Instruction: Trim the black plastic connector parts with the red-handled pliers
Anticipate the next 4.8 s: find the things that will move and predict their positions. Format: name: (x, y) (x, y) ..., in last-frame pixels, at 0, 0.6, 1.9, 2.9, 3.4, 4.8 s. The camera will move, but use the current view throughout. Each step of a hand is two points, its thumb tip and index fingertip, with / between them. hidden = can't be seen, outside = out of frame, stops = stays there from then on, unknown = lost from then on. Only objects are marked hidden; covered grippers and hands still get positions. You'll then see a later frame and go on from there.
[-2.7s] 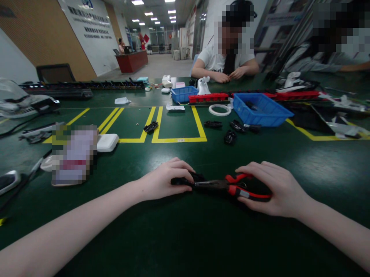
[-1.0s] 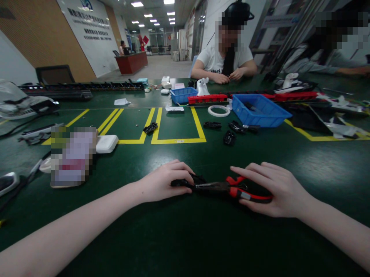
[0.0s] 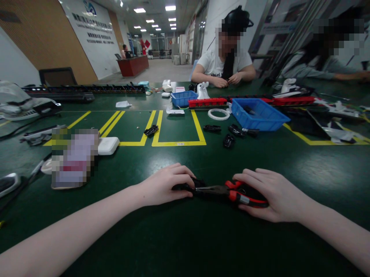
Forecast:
left hand: (189, 193)/(193, 190) (190, 196)/(199, 179) (193, 193)/(182, 186) stops

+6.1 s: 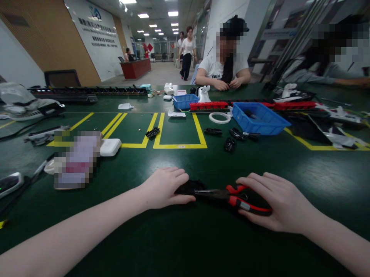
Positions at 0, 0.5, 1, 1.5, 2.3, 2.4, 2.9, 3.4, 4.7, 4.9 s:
red-handled needle-nose pliers: (230, 196) (231, 194) (230, 194) (231, 194) (231, 191) (231, 191) (231, 185) (231, 184) (214, 171) (221, 176)
black connector cable bundle: (191, 189) (191, 188) (190, 188) (190, 189) (190, 189) (190, 189) (191, 193) (191, 196) (191, 198) (188, 199)
left hand: (194, 197)/(184, 188) (195, 198)/(184, 187) (195, 199)/(184, 187) (194, 198)/(183, 189) (194, 198)/(182, 189) (195, 198)/(182, 190) (194, 202)/(180, 192) (193, 201)/(181, 193) (200, 217)/(199, 187) (197, 218)/(195, 192)
right hand: (242, 204)/(236, 182) (243, 199)/(234, 180) (243, 197)/(235, 179) (242, 197)/(235, 179) (241, 197)/(234, 175) (241, 196)/(234, 174) (244, 188)/(240, 171) (242, 190)/(236, 169) (206, 174)/(212, 170) (219, 170)/(219, 173)

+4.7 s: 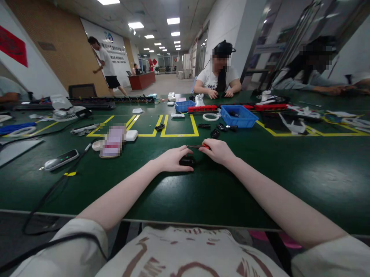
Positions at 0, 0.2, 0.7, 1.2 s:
left hand: (193, 169)/(193, 155) (191, 170)/(190, 158) stops
right hand: (197, 148)/(202, 147) (204, 142)/(206, 148) (200, 148)/(202, 150) (198, 151)/(202, 150)

